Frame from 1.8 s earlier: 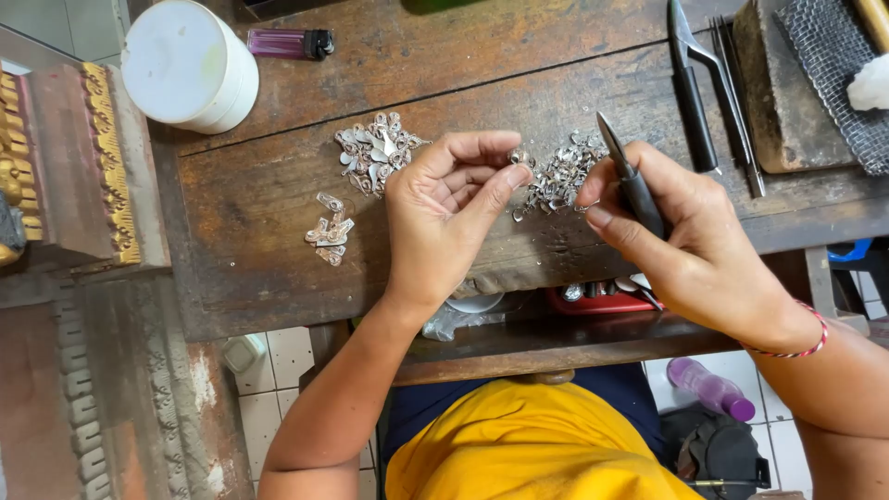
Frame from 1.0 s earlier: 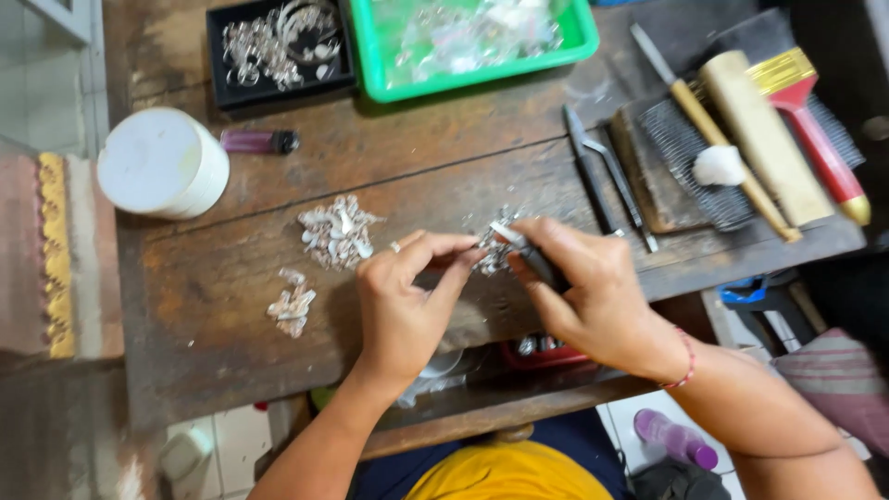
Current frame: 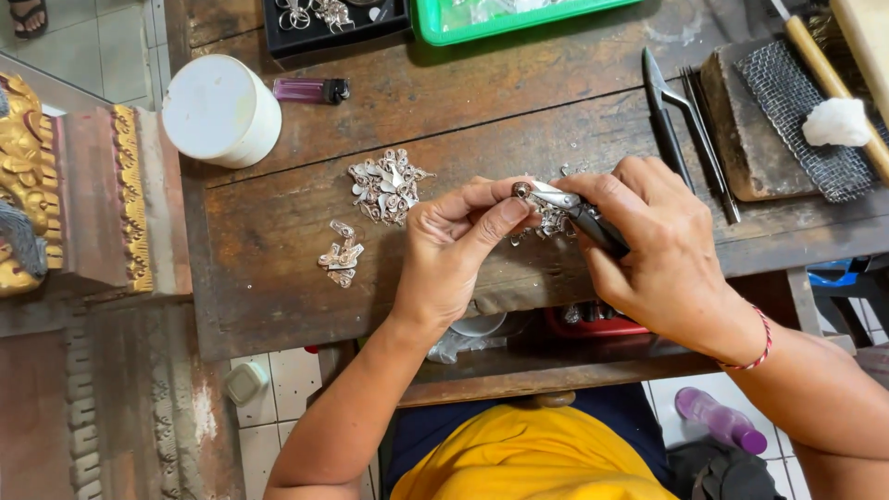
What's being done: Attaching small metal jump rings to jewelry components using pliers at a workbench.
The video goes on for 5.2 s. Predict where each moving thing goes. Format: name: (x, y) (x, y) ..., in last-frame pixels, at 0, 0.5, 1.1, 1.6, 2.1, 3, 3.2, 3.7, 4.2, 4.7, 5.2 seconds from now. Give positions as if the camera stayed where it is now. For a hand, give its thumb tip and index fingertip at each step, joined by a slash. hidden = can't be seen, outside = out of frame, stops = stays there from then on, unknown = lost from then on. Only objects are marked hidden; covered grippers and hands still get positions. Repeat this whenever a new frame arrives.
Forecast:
left hand: (521, 211)/(528, 188) (528, 224)/(536, 198) (525, 220)/(536, 198) (514, 212)/(529, 189) (521, 217)/(534, 198) (517, 210)/(521, 196) (517, 209)/(521, 197) (519, 210)/(519, 169) (523, 215)/(527, 188) (526, 216)/(527, 164) (531, 216)/(533, 182)
right hand: (590, 229)/(561, 184) (593, 239)/(556, 191) (600, 247)/(554, 205) (604, 242)/(565, 198) (600, 247)/(555, 200) (591, 241)/(553, 192) (596, 243)/(556, 200) (602, 238)/(561, 198) (601, 240)/(558, 200) stops

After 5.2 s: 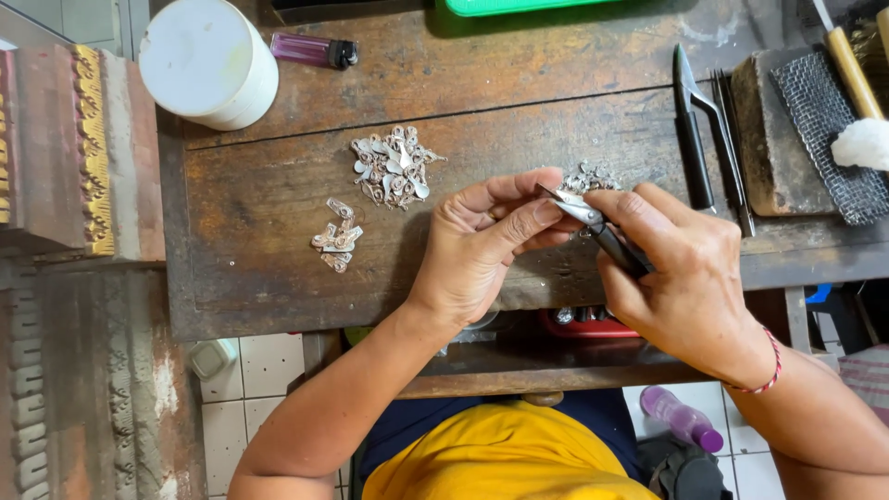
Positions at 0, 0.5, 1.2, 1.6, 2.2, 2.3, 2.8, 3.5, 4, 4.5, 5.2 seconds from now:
black-handled pliers: (603, 231) (607, 231) (615, 245) (615, 248) (616, 246) (609, 247) (607, 263) (597, 341) (581, 334) (574, 336) (567, 337)
small silver jewelry piece: (551, 196) (551, 191) (566, 203) (566, 204) (568, 207) (564, 210) (574, 220) (581, 305) (562, 299) (555, 301) (547, 300)
left hand: (550, 213)/(554, 176) (553, 214)/(549, 173) (562, 228)/(550, 186) (561, 228)/(554, 185) (567, 230)/(562, 187) (564, 228)/(560, 186) (576, 240)/(574, 198) (579, 320)/(582, 290) (564, 313)/(560, 280) (554, 317)/(548, 282) (544, 320)/(535, 282)
right hand: (621, 250)/(585, 202) (604, 251)/(580, 224) (586, 284)/(572, 268) (587, 285)/(573, 271) (589, 284)/(577, 276) (582, 288)/(572, 278) (581, 304)/(573, 297) (568, 368)/(563, 360) (558, 367)/(545, 356) (549, 367)/(540, 360) (545, 370)/(530, 356)

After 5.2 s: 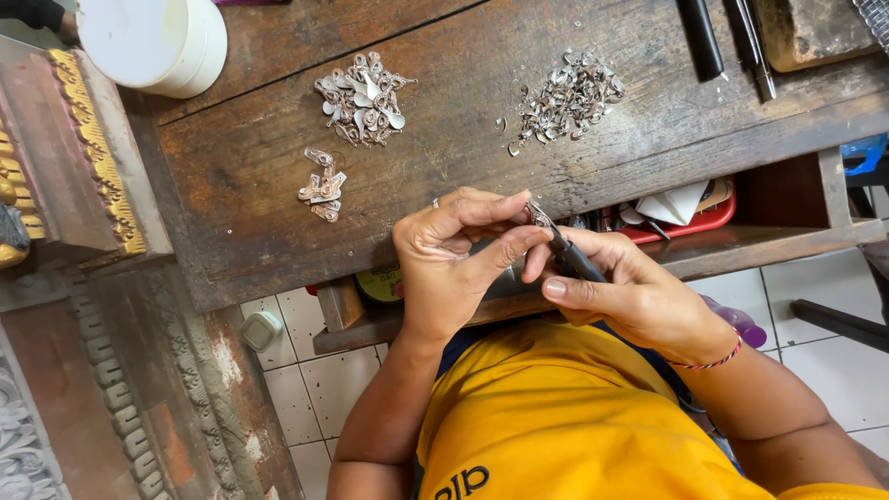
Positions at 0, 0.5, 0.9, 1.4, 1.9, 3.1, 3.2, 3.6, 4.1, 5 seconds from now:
black-handled pliers: (567, 250) (568, 251) (571, 254) (571, 252) (583, 248) (587, 251) (588, 251) (589, 251) (582, 251) (580, 245)
small silver jewelry piece: (536, 214) (542, 217) (546, 220) (545, 217) (554, 224) (556, 233) (556, 232) (543, 227) (542, 227) (538, 208)
left hand: (536, 236)/(521, 196) (544, 238)/(525, 200) (550, 242)/(529, 201) (548, 240)/(529, 201) (558, 240)/(547, 225) (557, 249)/(550, 231) (554, 247)/(550, 229) (536, 236)/(539, 221) (530, 239)/(538, 224) (524, 227)/(532, 212)
right hand: (547, 288)/(531, 276) (543, 285)/(528, 269) (544, 281)/(531, 280) (539, 275)/(529, 271) (550, 276)/(549, 270) (559, 284)/(554, 268) (558, 283)/(553, 272) (560, 282)/(556, 275) (557, 281)/(545, 268) (556, 281)/(547, 269)

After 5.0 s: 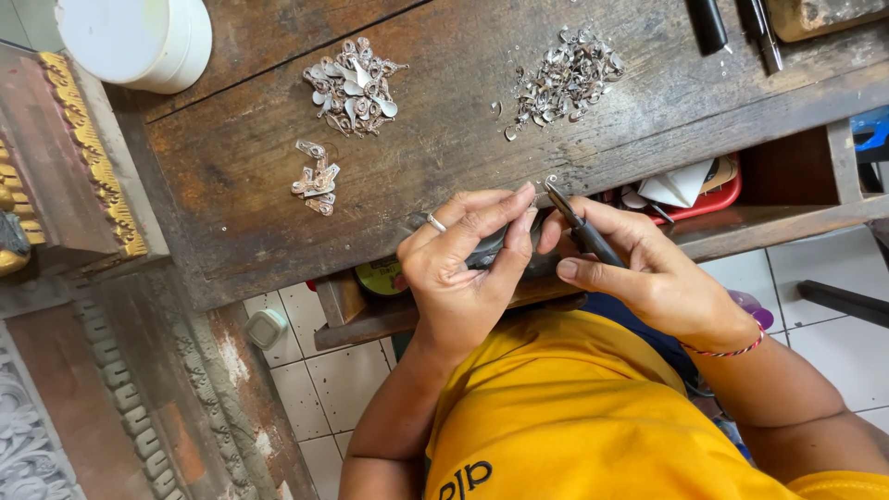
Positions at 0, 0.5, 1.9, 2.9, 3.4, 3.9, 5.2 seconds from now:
small silver jewelry piece: (538, 192) (523, 177) (527, 192) stops
left hand: (524, 212)/(531, 196) (513, 188)/(513, 169) (514, 194)/(517, 170) (518, 196)/(518, 178) (522, 196)/(522, 173) (523, 203)/(523, 180) (531, 204)/(526, 180)
right hand: (559, 267)/(549, 255) (552, 266)/(542, 252) (549, 269)/(539, 264) (545, 267)/(534, 266) (552, 264)/(533, 255) (550, 269)/(537, 268) (551, 269)/(538, 271)

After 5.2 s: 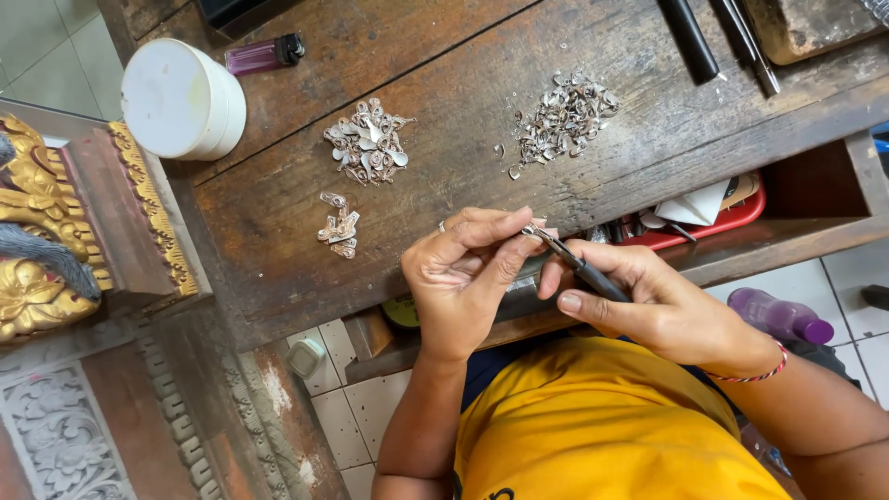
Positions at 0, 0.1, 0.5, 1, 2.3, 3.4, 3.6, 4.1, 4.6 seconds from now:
black-handled pliers: (582, 268) (582, 268) (580, 267) (577, 265) (627, 220) (598, 259) (587, 262) (586, 263) (577, 266)
small silver jewelry piece: (532, 228) (531, 227) (530, 230) (528, 223) (464, 149) (506, 188) stops
left hand: (534, 240)/(526, 219) (529, 239)/(522, 218) (529, 242)/(522, 221) (530, 236)/(520, 210) (460, 169)/(467, 153) (510, 211)/(498, 186) (511, 212)/(495, 176) (518, 206)/(494, 175) (519, 208)/(495, 174)
right hand: (559, 301)/(547, 303) (558, 303)/(546, 302) (555, 300)/(546, 301) (551, 296)/(548, 301) (586, 245)/(581, 229) (565, 268)/(546, 246) (554, 267)/(535, 244) (549, 268)/(531, 246) (543, 274)/(525, 255)

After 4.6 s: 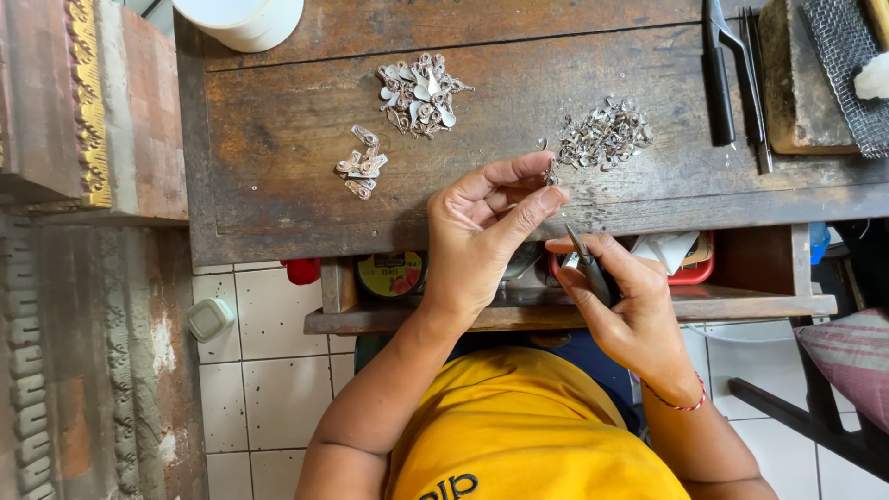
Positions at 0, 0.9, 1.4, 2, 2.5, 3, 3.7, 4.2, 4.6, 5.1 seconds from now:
black-handled pliers: (590, 265) (781, 286) (660, 265) (612, 237) (622, 240) (612, 242) (608, 243) (604, 252) stops
small silver jewelry piece: (550, 175) (557, 171) (553, 170) (575, 186) (593, 189) (582, 189) (580, 195) stops
left hand: (559, 198)/(541, 163) (542, 181)/(553, 168) (546, 177)/(547, 166) (573, 186)/(569, 171) (588, 179)/(586, 164) (580, 186)/(578, 173) (568, 190)/(570, 177) stops
right hand: (555, 266)/(546, 244) (735, 246)/(724, 249) (611, 246)/(635, 218) (619, 226)/(598, 190) (623, 235)/(615, 198) (608, 248)/(612, 204) (624, 249)/(601, 200) (608, 249)/(595, 208) (611, 253)/(598, 210) (598, 246)/(594, 206)

